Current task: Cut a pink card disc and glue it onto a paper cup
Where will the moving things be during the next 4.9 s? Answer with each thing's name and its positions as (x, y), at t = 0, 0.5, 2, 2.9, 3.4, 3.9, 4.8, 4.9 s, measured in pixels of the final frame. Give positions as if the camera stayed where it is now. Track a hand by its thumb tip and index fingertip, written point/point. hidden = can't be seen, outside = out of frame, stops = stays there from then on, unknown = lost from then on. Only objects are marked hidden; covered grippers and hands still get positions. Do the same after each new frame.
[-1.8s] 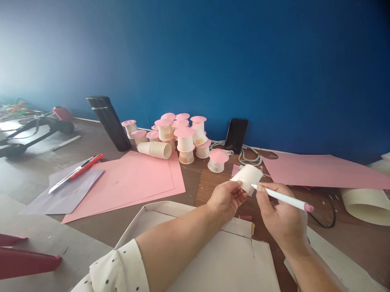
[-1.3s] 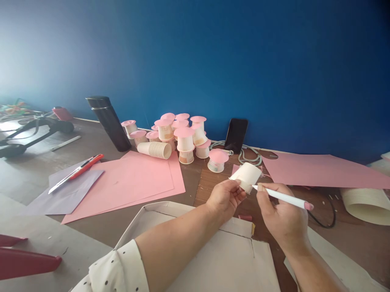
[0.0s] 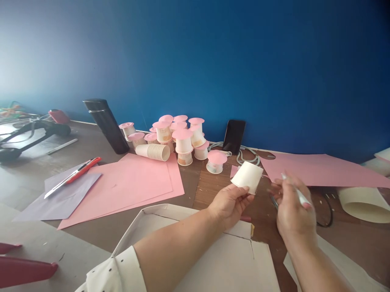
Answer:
white marker with pink end: (299, 193) (285, 203) (280, 200) (284, 200) (286, 200) (287, 200) (280, 200) (279, 200)
right hand: (285, 178)/(283, 171) (259, 188)/(261, 186) (258, 187)/(258, 187) (260, 188)/(260, 188) (260, 188)/(261, 189) (261, 188)/(262, 189) (256, 189)/(258, 190) (257, 189)/(258, 190)

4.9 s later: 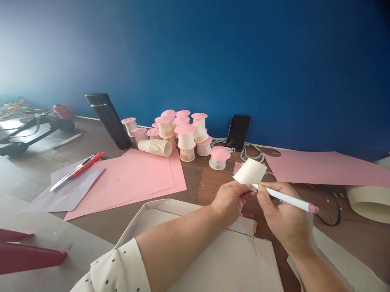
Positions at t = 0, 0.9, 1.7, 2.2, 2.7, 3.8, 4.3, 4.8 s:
white paper cup: (250, 172) (250, 171) (248, 171) (250, 171) (249, 171) (252, 171) (266, 172) (260, 157)
white marker with pink end: (285, 198) (284, 198) (294, 198) (290, 197) (287, 196) (307, 196) (288, 182) (278, 161)
left hand: (252, 184)/(252, 184) (249, 180)/(250, 182) (249, 183)/(251, 181) (251, 183)/(252, 182) (253, 183)/(253, 183) (250, 182)/(251, 180) (266, 185)/(264, 182) (256, 164)/(256, 164)
right hand: (261, 185)/(262, 187) (259, 187)/(260, 190) (268, 183)/(268, 183) (266, 183)/(266, 182) (264, 183)/(264, 184) (288, 176)/(284, 169) (275, 167)/(268, 167) (266, 150)/(264, 152)

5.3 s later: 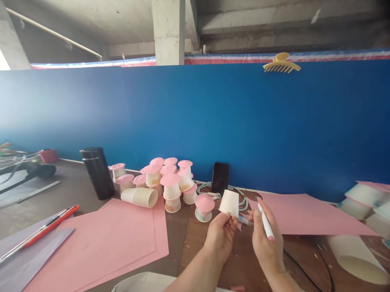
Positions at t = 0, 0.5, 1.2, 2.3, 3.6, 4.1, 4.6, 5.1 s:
white marker with pink end: (266, 222) (255, 229) (256, 227) (253, 226) stops
left hand: (229, 213)/(229, 214) (229, 213)/(230, 213) (231, 213)/(233, 212) (238, 214)/(241, 214) stops
right hand: (256, 210)/(257, 199) (242, 218)/(241, 212) (241, 216)/(242, 214) (238, 217)/(239, 216) stops

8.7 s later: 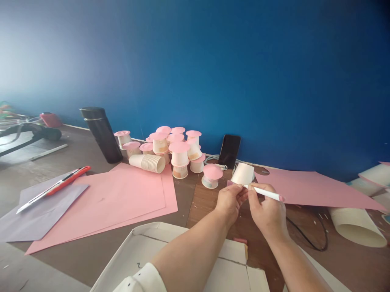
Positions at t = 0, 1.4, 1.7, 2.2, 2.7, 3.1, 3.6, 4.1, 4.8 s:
white paper cup: (244, 174) (245, 175) (245, 174) (245, 175) (245, 175) (246, 175) (240, 166) (242, 169) (257, 172)
white marker with pink end: (264, 192) (269, 193) (269, 193) (270, 193) (275, 194) (275, 194) (284, 201) (284, 202) (302, 219)
left hand: (242, 185)/(245, 185) (242, 185)/(246, 186) (241, 184)/(244, 185) (242, 185)/(245, 186) (240, 184)/(244, 184) (240, 184)/(245, 184) (238, 178)/(241, 176) (238, 180)/(240, 180) (247, 184)/(252, 182)
right hand: (250, 187)/(250, 186) (254, 187)/(254, 187) (254, 187)/(253, 186) (255, 187)/(255, 188) (258, 186)/(259, 187) (258, 185)/(259, 187) (262, 188)/(264, 186) (261, 188)/(262, 187) (270, 197)/(272, 192)

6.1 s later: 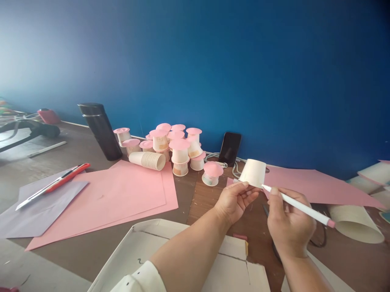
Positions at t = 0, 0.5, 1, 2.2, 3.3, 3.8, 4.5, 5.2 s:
white marker with pink end: (298, 204) (293, 202) (292, 202) (302, 204) (293, 200) (298, 203) (289, 199) (287, 198)
right hand: (273, 188)/(275, 190) (269, 188)/(270, 191) (268, 188)/(270, 190) (277, 189)/(277, 190) (268, 189)/(269, 192) (274, 189)/(274, 191) (266, 189)/(266, 190) (266, 188)/(266, 191)

